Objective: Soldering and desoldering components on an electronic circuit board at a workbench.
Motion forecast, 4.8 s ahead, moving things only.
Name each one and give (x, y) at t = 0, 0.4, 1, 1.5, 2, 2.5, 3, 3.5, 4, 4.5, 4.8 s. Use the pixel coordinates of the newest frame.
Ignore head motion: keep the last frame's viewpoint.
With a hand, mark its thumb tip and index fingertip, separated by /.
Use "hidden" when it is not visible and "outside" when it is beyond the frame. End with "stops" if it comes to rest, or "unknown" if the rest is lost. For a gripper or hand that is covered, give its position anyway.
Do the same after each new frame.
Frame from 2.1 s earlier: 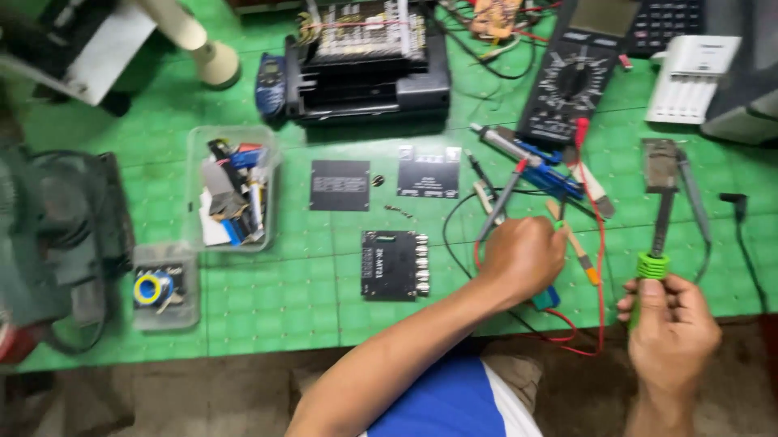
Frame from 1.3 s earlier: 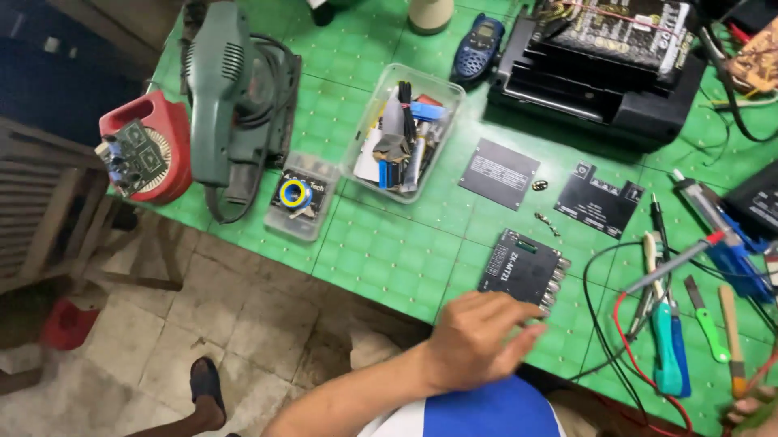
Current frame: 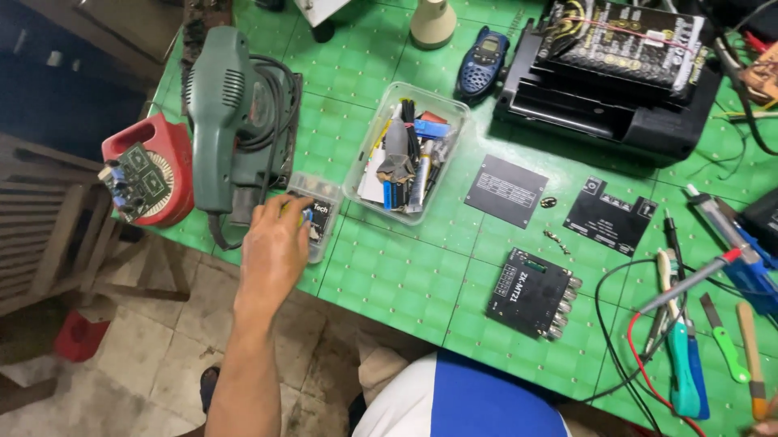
green-handled soldering iron: hidden hidden outside (704, 404) (702, 395) (704, 394) (703, 395) (704, 401) (661, 393) (655, 390) (656, 390)
blue solder wire spool: (306, 216) (369, 273) (438, 302) hidden hidden hidden (427, 274) (425, 304) (504, 307) (527, 313) (531, 315)
left hand: (303, 228)/(308, 200) (348, 272)/(357, 251) (449, 266)/(416, 208) (491, 280)/(492, 293) (432, 241)/(429, 231) (436, 264)/(425, 264) (432, 279)/(430, 271) (447, 294)/(444, 294) (534, 291)/(527, 294) (561, 294)/(550, 303) (563, 296)/(554, 303)

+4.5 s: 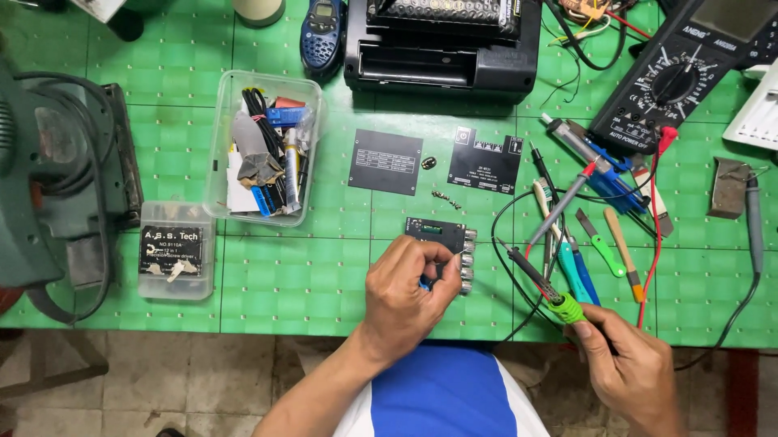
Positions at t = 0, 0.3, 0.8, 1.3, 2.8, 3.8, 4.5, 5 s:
green-handled soldering iron: (565, 307) (565, 306) (565, 307) (565, 309) (741, 282) (583, 297) (523, 266) (515, 259)
blue solder wire spool: (424, 283) (428, 283) (429, 284) (424, 284) (308, 269) (339, 257) (352, 265) (366, 261)
left hand: (454, 252)/(446, 264) (456, 253)/(449, 264) (457, 254)/(450, 265) (450, 255)/(445, 262) (319, 248)/(311, 250) (352, 237)/(347, 241) (376, 242)/(372, 246) (389, 237)/(384, 242)
right hand: (583, 327)/(580, 309) (582, 325)/(578, 309) (582, 327)/(579, 309) (582, 328)/(579, 310) (736, 302)/(720, 302) (588, 316)/(610, 297) (536, 283)/(538, 262) (528, 275)/(531, 255)

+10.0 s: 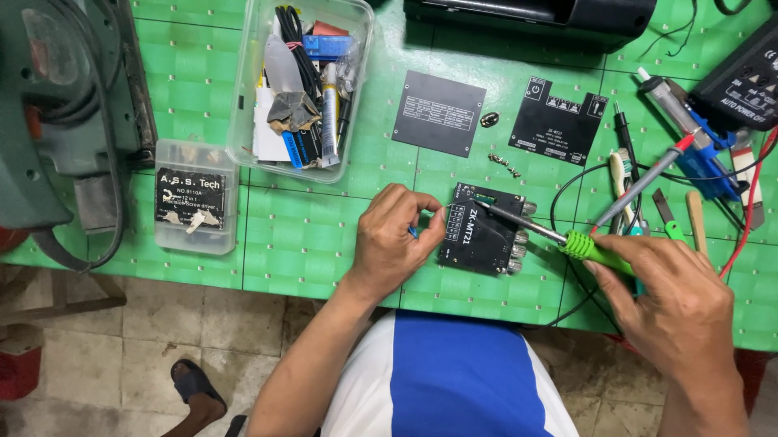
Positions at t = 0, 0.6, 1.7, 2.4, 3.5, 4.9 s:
green-handled soldering iron: (576, 244) (575, 242) (678, 257) (740, 268) (746, 263) (757, 251)
blue solder wire spool: (412, 231) (413, 231) hidden hidden (345, 198) (345, 198)
left hand: (439, 207)/(432, 214) (440, 207)/(434, 214) (391, 215)/(385, 213) (476, 304)/(454, 227) (442, 248)/(425, 202) (679, 123)/(678, 112)
right hand: (590, 269)/(600, 240) (592, 265)/(600, 238) (681, 271)/(712, 252) (725, 283)/(770, 277) (732, 279)/(752, 272) (743, 271)/(756, 262)

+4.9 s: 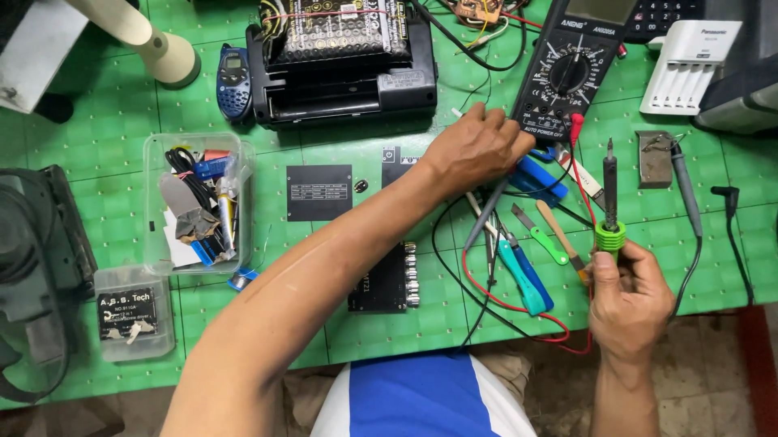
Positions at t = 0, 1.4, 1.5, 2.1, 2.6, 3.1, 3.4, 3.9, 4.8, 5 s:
green-handled soldering iron: (609, 234) (613, 228) (598, 233) (663, 299) (639, 253) (596, 257) (579, 261) (759, 246) (706, 234) (663, 246)
blue and silver desoldering pump: (525, 166) (99, 248) (86, 260) (156, 242) (183, 246) (211, 237) (227, 223) (229, 236) (241, 236) (236, 232)
left hand: (513, 149)/(508, 142) (8, 278)/(168, 265) outside/(162, 278) (98, 248)/(205, 227) (130, 242)/(205, 245) (192, 233)/(209, 210) (225, 216)/(220, 194) (231, 228)/(227, 190) (244, 224)/(238, 190) (250, 219)/(245, 191)
right hand: (603, 254)/(615, 243) (607, 246)/(618, 236) (595, 251)/(606, 234) (671, 293)/(649, 275) (637, 272)/(633, 277) (601, 275)/(597, 269) (585, 279)/(572, 276) (729, 261)/(738, 259) (706, 275)/(728, 251) (665, 275)/(683, 258)

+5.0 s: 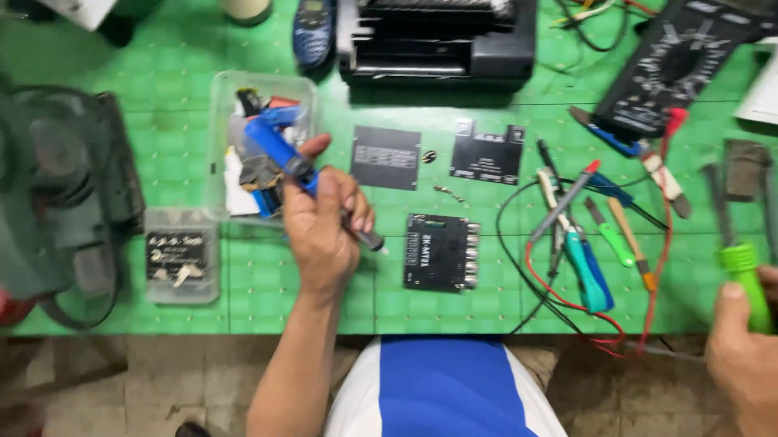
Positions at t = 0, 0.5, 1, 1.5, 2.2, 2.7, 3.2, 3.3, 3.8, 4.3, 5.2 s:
green-handled soldering iron: (738, 259) (539, 263) (525, 254) (526, 251) (526, 253) (527, 256) (534, 259) (532, 258) (530, 255) (529, 254) (520, 248)
blue and silver desoldering pump: (315, 185) (336, 173) (341, 179) (345, 181) (340, 178) (338, 181) (281, 207) (289, 206) (321, 201) (335, 209) (341, 257)
left hand: (330, 173)/(324, 142) (342, 162)/(350, 162) (351, 171)/(355, 168) (356, 172)/(357, 171) (324, 156)/(339, 166) (318, 156)/(333, 161) (229, 207)/(294, 224) (268, 204)/(292, 198) (326, 190)/(319, 178) (367, 214)/(343, 181) (351, 266)/(332, 257)
right hand: (737, 288)/(757, 274) (554, 277)/(558, 265) (543, 266)/(547, 252) (542, 264)/(550, 250) (544, 264)/(549, 252) (544, 267)/(552, 254) (551, 271)/(560, 258) (549, 271)/(557, 258) (546, 266)/(553, 253) (544, 268)/(552, 252) (534, 263)/(541, 245)

